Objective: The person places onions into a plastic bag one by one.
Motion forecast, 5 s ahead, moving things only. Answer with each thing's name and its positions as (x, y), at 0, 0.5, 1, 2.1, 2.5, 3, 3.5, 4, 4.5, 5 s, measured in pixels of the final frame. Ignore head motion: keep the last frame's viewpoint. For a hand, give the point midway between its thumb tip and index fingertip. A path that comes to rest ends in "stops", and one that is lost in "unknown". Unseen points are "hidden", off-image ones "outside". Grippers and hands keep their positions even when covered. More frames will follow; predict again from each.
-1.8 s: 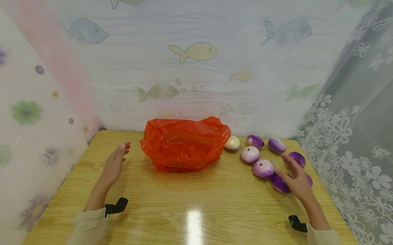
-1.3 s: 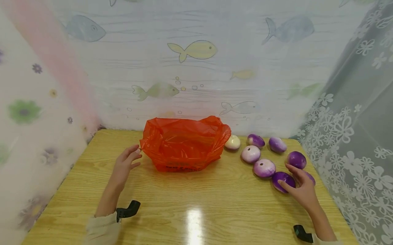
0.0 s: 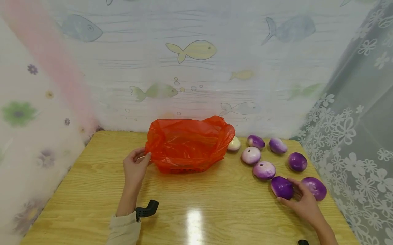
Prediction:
red plastic bag: (188, 144) (188, 145) (188, 144) (183, 145) (179, 150) (183, 148) (181, 157) (183, 160) stops
dark purple onion: (282, 188) (280, 190) (266, 193) (204, 151) (185, 123) (171, 108) (171, 131) (174, 144) (174, 148) (173, 147)
right hand: (280, 188) (278, 190) (265, 193) (203, 152) (183, 124) (170, 109) (169, 133) (167, 145) (167, 150) (168, 150)

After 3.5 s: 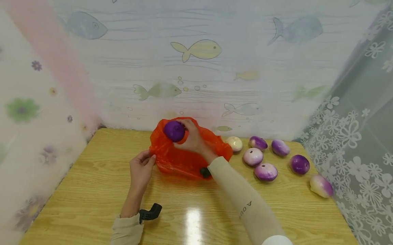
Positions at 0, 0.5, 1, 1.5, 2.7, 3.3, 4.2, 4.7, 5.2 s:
red plastic bag: (183, 157) (185, 160) (184, 161) (184, 161) (189, 157) (189, 156) (192, 147) stops
dark purple onion: (174, 131) (176, 143) (176, 147) stops
right hand: (172, 132) (169, 144) (170, 150) (170, 149) (174, 141) (175, 140) (239, 143) (261, 154) (263, 158)

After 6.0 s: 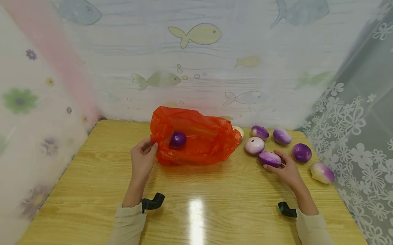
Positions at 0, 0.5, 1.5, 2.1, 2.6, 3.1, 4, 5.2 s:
white and purple onion: (270, 159) (268, 158) (269, 159) (269, 161) (268, 162) (267, 159) (250, 142) (194, 128)
right hand: (268, 157) (267, 158) (267, 159) (267, 159) (266, 160) (265, 158) (251, 142) (194, 127)

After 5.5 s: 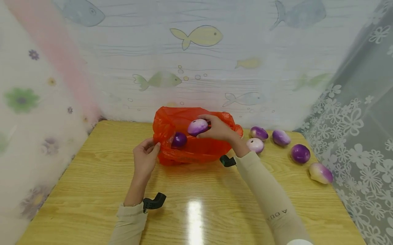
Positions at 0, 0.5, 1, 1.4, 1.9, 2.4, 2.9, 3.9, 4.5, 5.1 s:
red plastic bag: (194, 143) (193, 146) (193, 148) (193, 153) (193, 154) (193, 150) (193, 150) (201, 143) stops
white and purple onion: (198, 127) (189, 128) (191, 133) (190, 138) (189, 140) (192, 136) stops
right hand: (195, 127) (186, 129) (186, 134) (185, 139) (185, 141) (188, 134) (189, 134) (232, 116) (282, 125) (293, 143)

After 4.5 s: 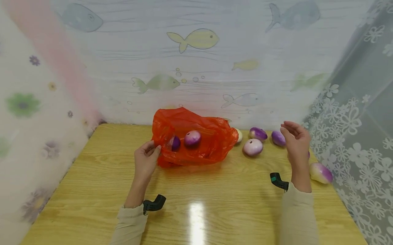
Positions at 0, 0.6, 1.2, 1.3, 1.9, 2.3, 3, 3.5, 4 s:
round purple onion: (298, 153) (298, 153) (299, 151) (298, 151) (293, 150) (292, 150) (292, 150) (292, 151) (285, 148)
right hand: (280, 125) (292, 143) (296, 148) (295, 148) (291, 149) (290, 148) (291, 150) (291, 151) (284, 147)

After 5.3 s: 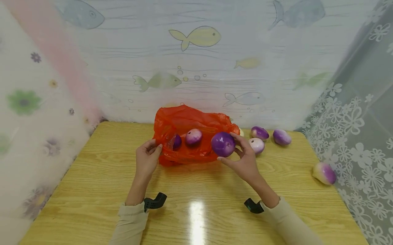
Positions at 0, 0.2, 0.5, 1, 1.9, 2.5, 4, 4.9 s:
red plastic bag: (198, 147) (195, 148) (191, 148) (186, 147) (206, 135) (192, 120) stops
round purple onion: (223, 144) (216, 143) (212, 139) (202, 130) (177, 142) (183, 140) (186, 137) (184, 142)
right hand: (223, 146) (216, 144) (211, 140) (201, 130) (172, 142) (181, 140) (185, 135) (192, 126)

